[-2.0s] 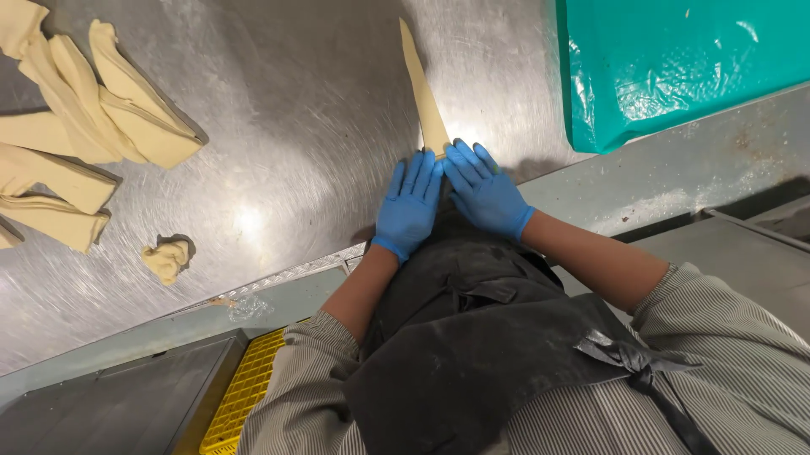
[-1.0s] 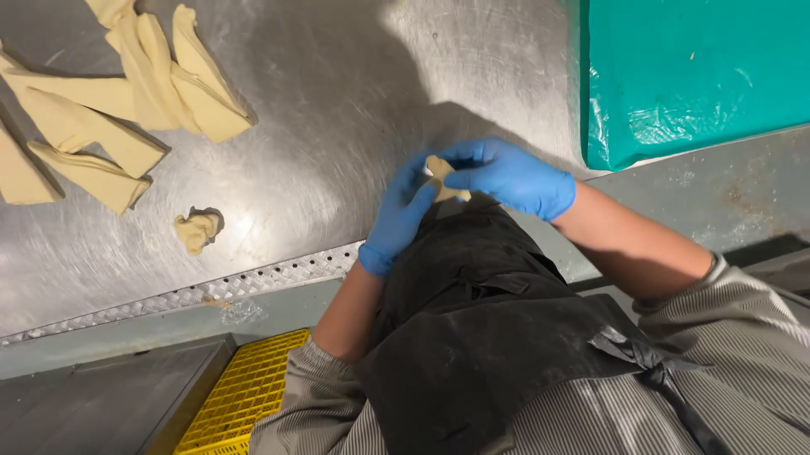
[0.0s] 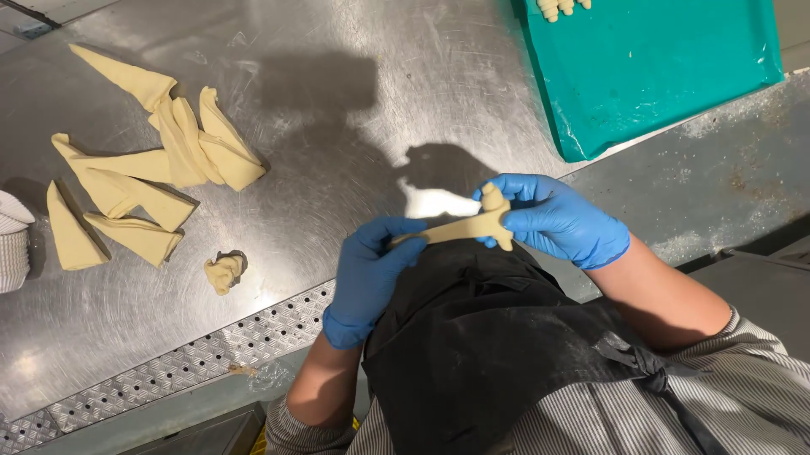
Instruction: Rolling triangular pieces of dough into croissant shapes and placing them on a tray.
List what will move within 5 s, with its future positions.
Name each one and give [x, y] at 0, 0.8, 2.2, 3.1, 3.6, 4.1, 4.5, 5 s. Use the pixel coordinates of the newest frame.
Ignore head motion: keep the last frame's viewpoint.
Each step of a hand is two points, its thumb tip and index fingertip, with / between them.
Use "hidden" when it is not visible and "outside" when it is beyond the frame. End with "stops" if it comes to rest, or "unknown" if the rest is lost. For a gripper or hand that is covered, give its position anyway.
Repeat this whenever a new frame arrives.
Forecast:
croissant dough triangle: [490, 220] [476, 227] [585, 184] outside outside stops
croissant dough triangle: [233, 164] [233, 164] [233, 164] [233, 164] [233, 164] [233, 164] [212, 167] [231, 183]
croissant dough triangle: hidden hidden hidden hidden hidden hidden [234, 161] [281, 166]
croissant dough triangle: hidden hidden hidden hidden hidden hidden [234, 161] [281, 166]
left hand: [420, 246]/[420, 231] [434, 243]/[435, 227] [537, 211]/[536, 195] [525, 161]/[514, 142] [475, 198]/[465, 178] [218, 182]/[186, 202] [232, 167]/[229, 166] [272, 181]/[263, 183]
right hand: [507, 230]/[477, 199] [492, 244]/[457, 217] [587, 188]/[539, 174] [580, 11]/outside [595, 0]/outside [602, 51]/[598, 43] [540, 98]/[538, 90] [410, 163]/[401, 147]

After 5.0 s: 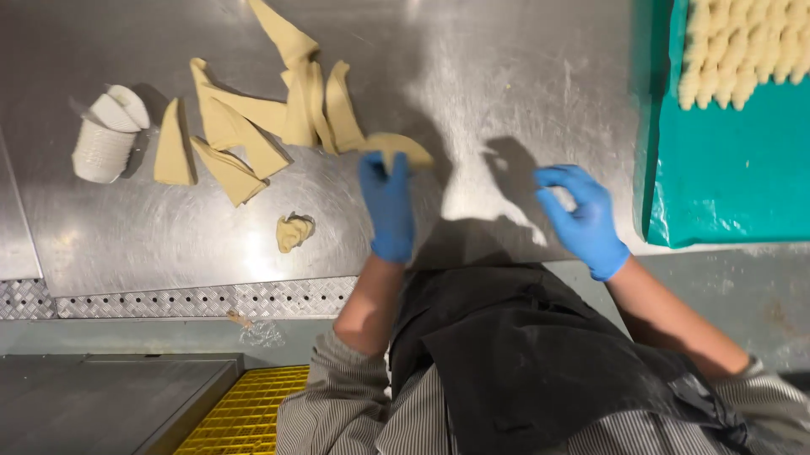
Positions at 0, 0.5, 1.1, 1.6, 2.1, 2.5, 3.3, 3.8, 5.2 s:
croissant dough triangle: [394, 149] [510, 204] [582, 184] [549, 200] [556, 207] [560, 167] [559, 163] [563, 177] [568, 168]
croissant dough triangle: [394, 149] [500, 201] [370, 169] [379, 148] stops
croissant dough triangle: [394, 149] [500, 201] [370, 169] [379, 148] stops
left hand: [400, 160]/[389, 158] [501, 234]/[497, 205] [370, 185]/[330, 175] [531, 208]/[536, 196] [518, 222]/[508, 191] [552, 260]/[554, 209] [535, 231]/[540, 204] [525, 224]/[531, 220] [499, 231]/[493, 195]
right hand: [541, 192]/[540, 176] [525, 233]/[522, 208] [601, 185]/[597, 175] [583, 199]/[568, 200] [558, 196]/[551, 187] [555, 155]/[550, 155] [571, 182]/[570, 167] [565, 231]/[560, 216] [548, 191]/[553, 168]

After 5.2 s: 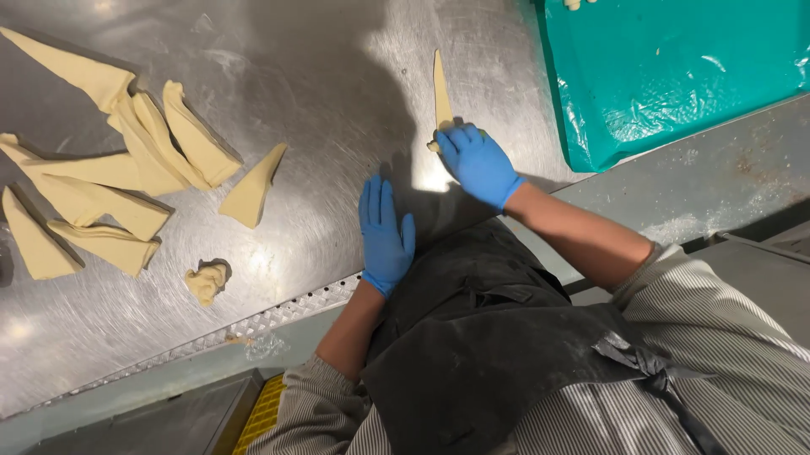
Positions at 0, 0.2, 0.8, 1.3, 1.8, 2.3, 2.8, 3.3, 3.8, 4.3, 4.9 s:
croissant dough triangle: [447, 129] [442, 158] [488, 224] [600, 202] [679, 160] [718, 134] [697, 135] [687, 134] outside outside outside
croissant dough triangle: [253, 190] [253, 190] [253, 190] [253, 190] [253, 190] [253, 190] [253, 190] [253, 190] [253, 190] [253, 190] [285, 177]
croissant dough triangle: [253, 190] [253, 190] [253, 190] [253, 190] [253, 190] [253, 190] [253, 190] [253, 190] [253, 190] [253, 190] [286, 175]
left hand: [407, 216]/[386, 183] [410, 203]/[386, 172] [448, 236]/[456, 218] [506, 224]/[506, 208] [593, 195]/[592, 175] [599, 165]/[600, 146] [616, 163]/[618, 148] [623, 152]/[633, 136] [543, 169]/[529, 147] [458, 181]/[443, 160] [281, 188]/[270, 192]
right hand: [444, 153]/[438, 129] [446, 162]/[435, 142] [507, 223]/[482, 192] [608, 206]/[567, 169] [688, 173]/[635, 145] [710, 145]/[655, 120] [702, 144]/[649, 122] [683, 137]/[637, 123] outside outside [512, 111]/[517, 79]

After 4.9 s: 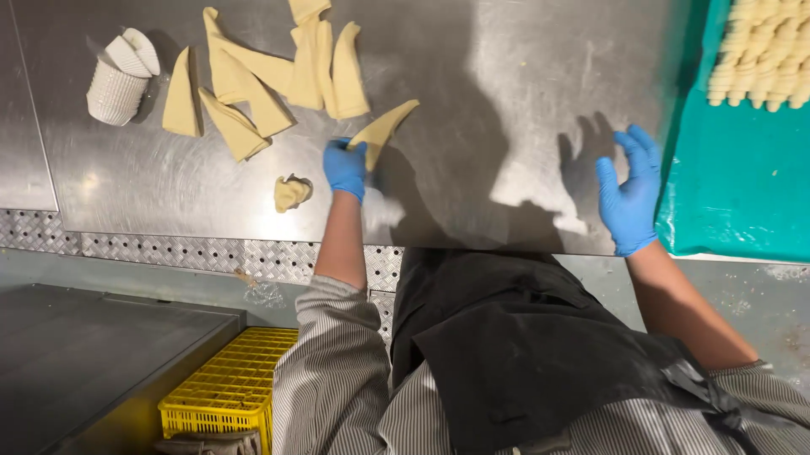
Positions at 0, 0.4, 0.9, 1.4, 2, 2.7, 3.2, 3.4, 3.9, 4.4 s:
croissant dough triangle: [376, 134] [438, 175] [455, 194] [486, 194] [585, 165] [550, 191] [595, 147] [589, 128] [590, 85] [582, 107]
croissant dough triangle: [376, 134] [444, 175] [460, 194] [457, 203] [353, 139] stops
left hand: [364, 144]/[352, 144] [454, 189]/[447, 178] [469, 215]/[460, 187] [441, 209]/[447, 188] [268, 144]/[229, 141] [535, 217]/[546, 210] [557, 219]/[556, 183] [570, 235]/[581, 185] [570, 225]/[575, 178] [560, 216]/[567, 181]
right hand: [601, 161]/[618, 136] [458, 214]/[456, 182] [488, 209]/[478, 200] [520, 189]/[514, 187] [626, 166]/[625, 165] [568, 191]/[545, 196] [572, 169]/[565, 162] [565, 150]/[558, 145] [567, 46]/[566, 52] [590, 118]/[582, 113]

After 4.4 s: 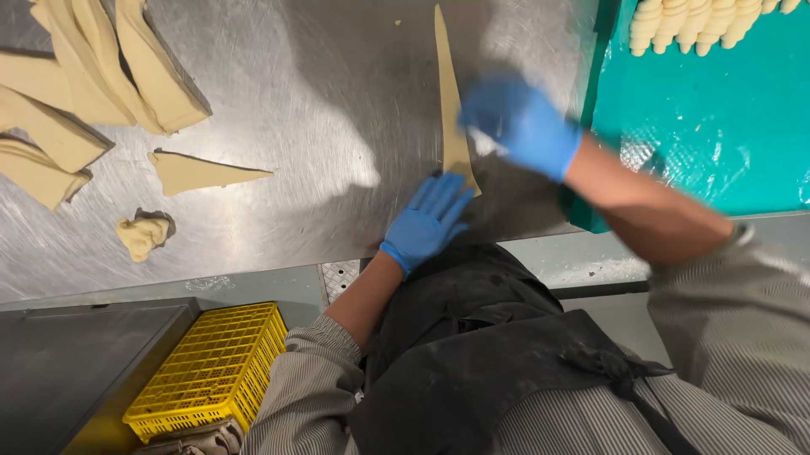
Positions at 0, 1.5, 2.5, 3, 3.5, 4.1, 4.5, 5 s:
croissant dough triangle: [453, 133] [453, 164] [446, 150] [454, 305] [556, 413] [578, 400] [571, 378] [592, 373]
left hand: [466, 227]/[467, 189] [439, 236]/[450, 209] [399, 250]/[376, 218] [424, 277]/[432, 256] [455, 353]/[464, 329] [472, 345]/[478, 322] [484, 327]/[487, 306] [492, 315]/[497, 299]
right hand: [473, 125]/[465, 120] [468, 225]/[461, 203] [444, 167]/[436, 143] [474, 268]/[452, 241] [545, 337]/[523, 295] [562, 329]/[534, 281] [555, 323]/[525, 279] [566, 320]/[534, 273]

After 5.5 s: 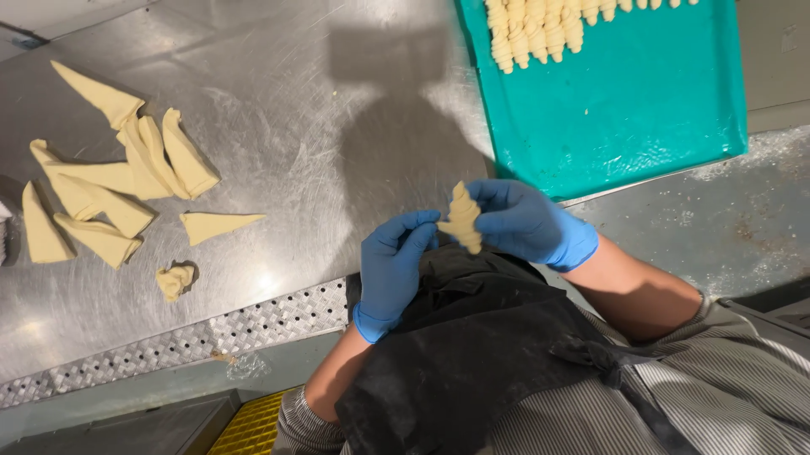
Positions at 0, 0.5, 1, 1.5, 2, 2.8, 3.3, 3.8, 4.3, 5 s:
croissant dough triangle: [463, 219] [629, 24] [603, 29] [576, 35] [576, 35] [576, 35] [576, 35] hidden hidden hidden
croissant dough triangle: [211, 225] [211, 225] [211, 225] [222, 229] [332, 199] [415, 173] [414, 158] [419, 173] [417, 176] [408, 166]
left hand: [428, 230]/[435, 217] [385, 217]/[387, 199] [275, 224]/[264, 218] [199, 232]/[177, 228] [319, 210]/[321, 199] [459, 244]/[447, 200] [461, 244]/[450, 200] [425, 228]/[426, 216] [422, 229]/[423, 214] [420, 218]/[411, 187]
right hand: [481, 223]/[455, 199] [635, 28]/[639, 11] [597, 36]/[604, 3] [561, 110]/[569, 83] [401, 208]/[390, 211] [412, 177]/[413, 175] [389, 102]/[393, 101] [450, 235]/[446, 216] [450, 222]/[438, 211] [431, 222]/[424, 190]

